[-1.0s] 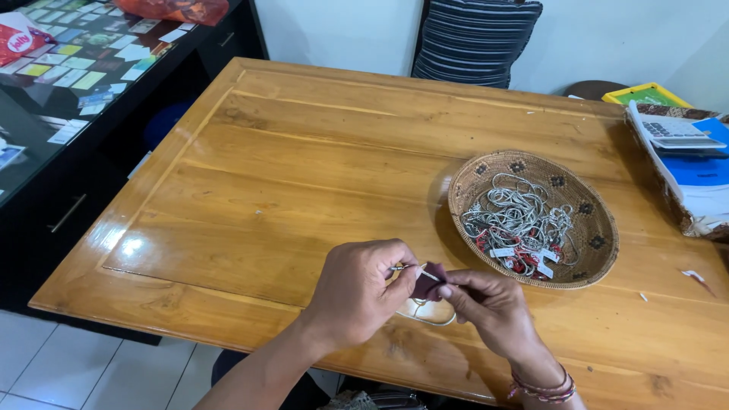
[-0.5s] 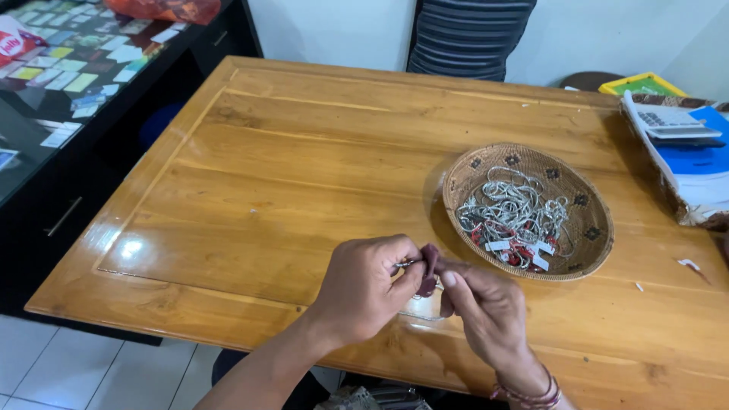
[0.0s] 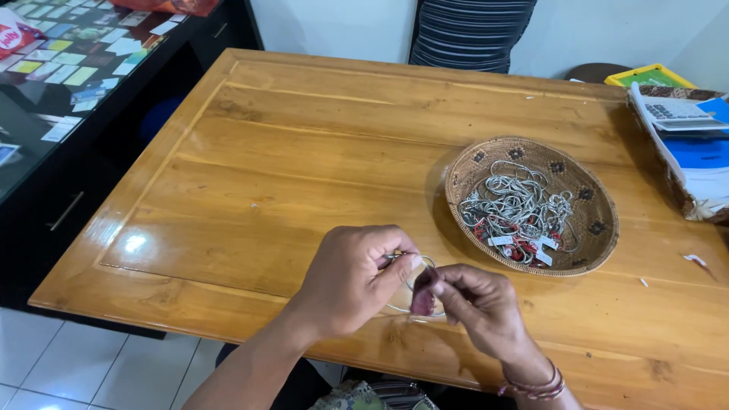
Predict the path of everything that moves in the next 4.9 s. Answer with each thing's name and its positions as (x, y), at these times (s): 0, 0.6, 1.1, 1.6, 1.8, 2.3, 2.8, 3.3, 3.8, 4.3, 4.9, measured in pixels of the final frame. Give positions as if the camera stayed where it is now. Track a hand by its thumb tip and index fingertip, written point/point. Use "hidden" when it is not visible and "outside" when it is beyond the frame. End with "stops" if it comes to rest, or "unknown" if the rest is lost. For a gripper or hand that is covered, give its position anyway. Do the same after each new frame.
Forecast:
silver chain necklace: (406, 286) (410, 289) (413, 264) (432, 310) (410, 272) (431, 313) (431, 319) (412, 267) (414, 271) (408, 301) (401, 277)
small maroon polishing cloth: (424, 292) (422, 303) (413, 295) (416, 288) (417, 295) (415, 289) (416, 292) (427, 299) (424, 275) (414, 278) (431, 279)
left hand: (416, 257)/(410, 267) (418, 258)/(408, 266) (403, 242)/(396, 255) (421, 258)/(404, 273) (404, 235)/(392, 253) (426, 254)/(412, 268) (424, 241)/(410, 247) (386, 208)/(374, 219) (413, 203)/(397, 217) (429, 224)/(419, 236) (398, 179)/(385, 197)
right hand: (432, 288)/(421, 289) (428, 294)/(420, 304) (418, 287)/(412, 297) (413, 264)/(409, 266) (411, 287)/(406, 290) (408, 268)/(404, 270) (409, 279)/(406, 285) (425, 290)/(425, 310) (426, 270)/(417, 283) (415, 263)/(411, 267) (439, 276)/(428, 283)

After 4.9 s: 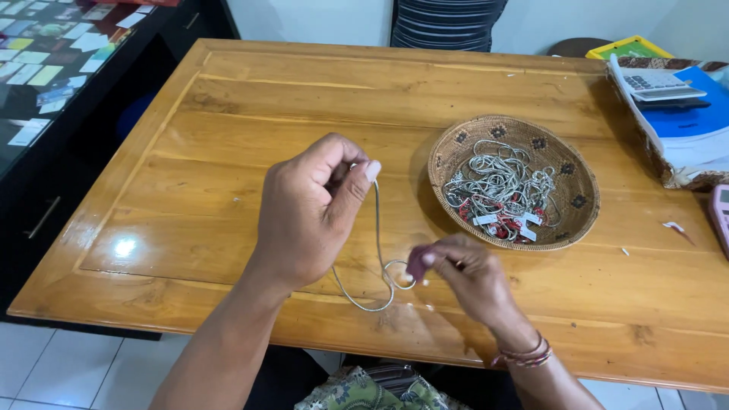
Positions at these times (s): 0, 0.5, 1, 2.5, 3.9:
silver chain necklace: (382, 262) (380, 270) (388, 272) (398, 284) (389, 231)
small maroon polishing cloth: (418, 263) (404, 222) (395, 248) (410, 245) (470, 292)
left hand: (373, 162)/(361, 182) (402, 199)/(398, 210) (391, 174)/(385, 187) (411, 206)/(411, 215) (301, 76)/(300, 91)
right hand: (426, 259)/(415, 267) (406, 226)/(398, 236) (397, 250)/(391, 251) (429, 247)/(426, 246) (477, 298)/(475, 286)

